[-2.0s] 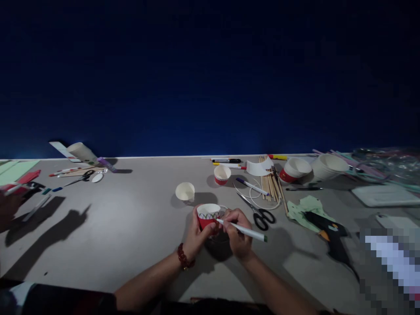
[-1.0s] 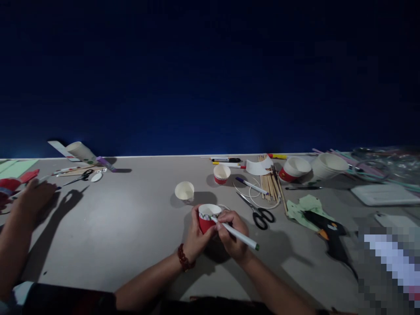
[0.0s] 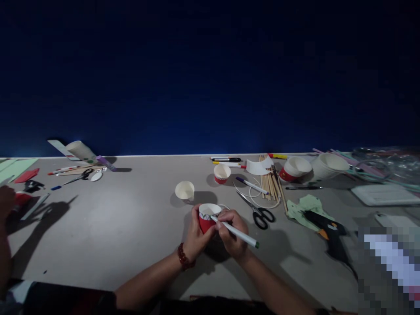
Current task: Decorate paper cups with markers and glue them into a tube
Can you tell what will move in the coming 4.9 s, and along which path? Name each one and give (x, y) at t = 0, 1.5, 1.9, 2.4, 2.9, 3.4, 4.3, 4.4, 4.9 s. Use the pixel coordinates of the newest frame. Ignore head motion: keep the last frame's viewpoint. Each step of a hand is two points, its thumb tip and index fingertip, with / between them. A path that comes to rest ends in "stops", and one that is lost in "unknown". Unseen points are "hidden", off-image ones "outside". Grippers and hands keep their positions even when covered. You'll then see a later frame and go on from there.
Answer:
white marker with green end: (236, 231) (238, 231) (240, 230) (237, 230) (239, 230) (237, 229) (252, 220) (250, 219) (248, 226)
left hand: (216, 224)/(203, 207) (215, 224)/(203, 206) (216, 224)/(204, 207) (215, 224)/(203, 207) (215, 224)/(203, 206) (215, 223)/(203, 207) (200, 214)/(213, 213) stops
right hand: (219, 222)/(218, 223) (221, 221)/(221, 224) (222, 219)/(223, 223) (220, 221)/(221, 224) (221, 220)/(221, 224) (220, 220)/(221, 224) (237, 207)/(238, 212) (236, 206)/(236, 210) (232, 212)/(231, 212)

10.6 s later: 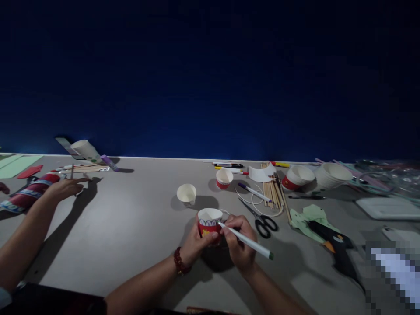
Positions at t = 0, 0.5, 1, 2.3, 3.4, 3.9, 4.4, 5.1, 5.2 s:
red patterned paper cup: (210, 223) (210, 223) (210, 224) (206, 223) (208, 214) (220, 206) (212, 201) (202, 195) (202, 195)
white marker with green end: (246, 240) (246, 238) (245, 239) (255, 224) (228, 221) (236, 211) (233, 201) (229, 189) (235, 188)
left hand: (217, 233)/(212, 217) (217, 232)/(213, 217) (217, 232)/(212, 216) (201, 221)/(215, 218) (213, 222)/(200, 199) (193, 206)/(181, 178) (181, 196)/(177, 175) (156, 185)/(160, 179) (156, 187)/(159, 182)
right hand: (226, 226)/(226, 229) (227, 225)/(228, 228) (225, 226)/(226, 229) (239, 208)/(240, 212) (211, 220)/(221, 201) (221, 208)/(230, 192) unknown

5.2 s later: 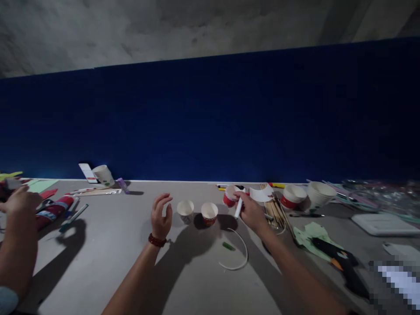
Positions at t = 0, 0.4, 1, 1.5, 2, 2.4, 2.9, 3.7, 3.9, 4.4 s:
red patterned paper cup: (230, 196) (231, 235) (223, 244) (220, 245) (221, 242) (219, 241) (219, 243) (219, 242) (220, 242) (223, 245)
white marker with green end: (240, 206) (263, 235) (249, 246) (266, 252) (256, 259) (254, 261) (253, 260) (255, 259) (257, 264) (257, 265)
left hand: (170, 203)/(173, 199) (217, 234)/(214, 212) (231, 248)/(223, 229) (228, 249)/(219, 233) (225, 246)/(219, 230) (228, 250)/(217, 229) (228, 250)/(216, 233) (229, 249)/(217, 234) (229, 250)/(218, 232) (229, 255)/(217, 232)
right hand: (237, 206)/(233, 197) (240, 228)/(238, 219) (234, 236)/(230, 225) (247, 237)/(236, 230) (236, 247)/(235, 249) (234, 250)/(232, 250) (233, 250)/(231, 250) (234, 248)/(235, 250) (237, 252)/(236, 252) (236, 253)/(236, 252)

